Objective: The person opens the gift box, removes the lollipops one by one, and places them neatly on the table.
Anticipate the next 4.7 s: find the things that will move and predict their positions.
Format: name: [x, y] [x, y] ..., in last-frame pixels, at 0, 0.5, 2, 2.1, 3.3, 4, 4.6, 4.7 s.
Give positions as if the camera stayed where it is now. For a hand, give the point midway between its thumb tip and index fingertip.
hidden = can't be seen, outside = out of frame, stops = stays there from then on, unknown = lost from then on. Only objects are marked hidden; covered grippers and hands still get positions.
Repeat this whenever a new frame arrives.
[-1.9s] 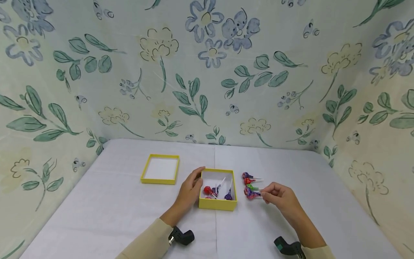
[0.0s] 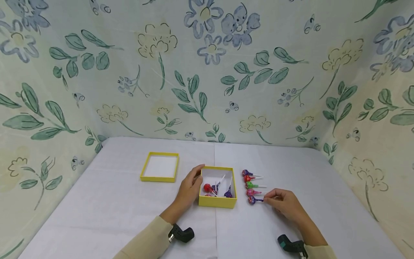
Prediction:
right hand: [268, 199] [268, 200] [265, 186] [263, 185] [226, 180] [218, 184] [219, 190] [220, 191]

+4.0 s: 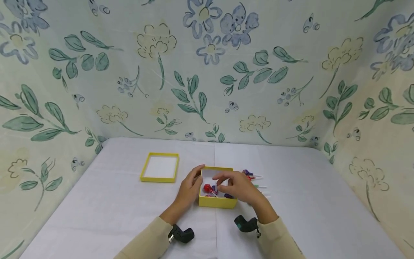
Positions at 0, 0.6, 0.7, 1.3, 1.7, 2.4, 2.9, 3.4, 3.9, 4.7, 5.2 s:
dark purple wrapped lollipop: hidden hidden hidden [215, 194] [215, 193] [216, 191] [221, 185] [226, 179] [235, 175] [251, 165] [259, 165]
right hand: [218, 185] [219, 190] [220, 191] [221, 193] [222, 191] [222, 187] [229, 182] [237, 177] [246, 172] [265, 164] [273, 163]

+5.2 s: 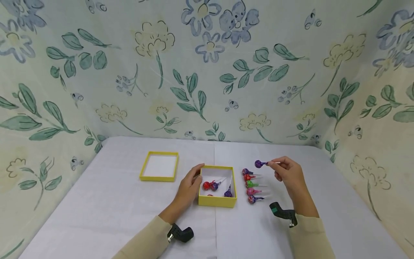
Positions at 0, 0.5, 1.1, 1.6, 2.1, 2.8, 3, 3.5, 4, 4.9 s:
dark purple wrapped lollipop: [259, 164] [264, 167] [265, 171] [266, 171] [267, 173] stops
right hand: [273, 162] [278, 165] [280, 169] [280, 169] [282, 170] [287, 172] [288, 172] [288, 175] [288, 176] [287, 163]

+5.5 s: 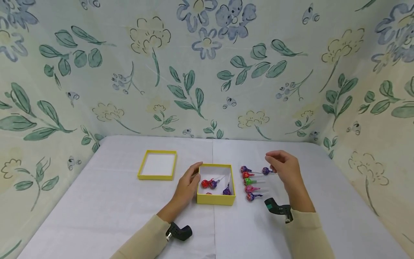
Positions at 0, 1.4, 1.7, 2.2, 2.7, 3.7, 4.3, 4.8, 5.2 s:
red wrapped lollipop: [206, 183] [206, 183] [206, 183] [206, 183] [206, 183] [207, 184] [209, 181] [221, 171] [232, 165]
right hand: [271, 155] [232, 170] [229, 173] [225, 177] [223, 178] [222, 178] [225, 175] [239, 166] [252, 161]

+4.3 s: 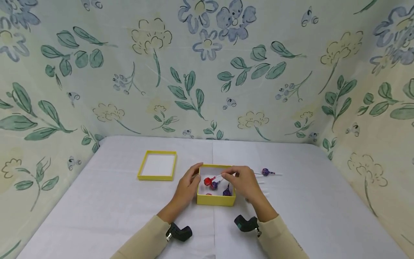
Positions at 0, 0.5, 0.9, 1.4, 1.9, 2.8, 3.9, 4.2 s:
red wrapped lollipop: [209, 181] [221, 171] [232, 165] [245, 161] [258, 162] [263, 169] [265, 173] [266, 174]
right hand: [225, 176] [239, 166] [252, 161] [266, 158] [279, 158] [283, 166] [285, 170] [286, 172]

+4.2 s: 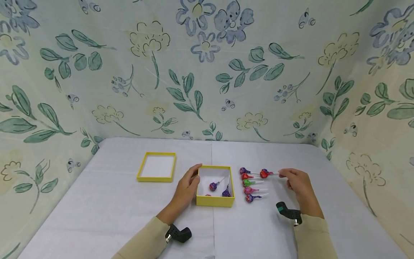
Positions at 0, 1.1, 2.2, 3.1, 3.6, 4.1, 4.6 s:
right hand: [284, 172] [285, 176] [286, 176] [285, 178] [285, 176] [284, 171] [272, 163]

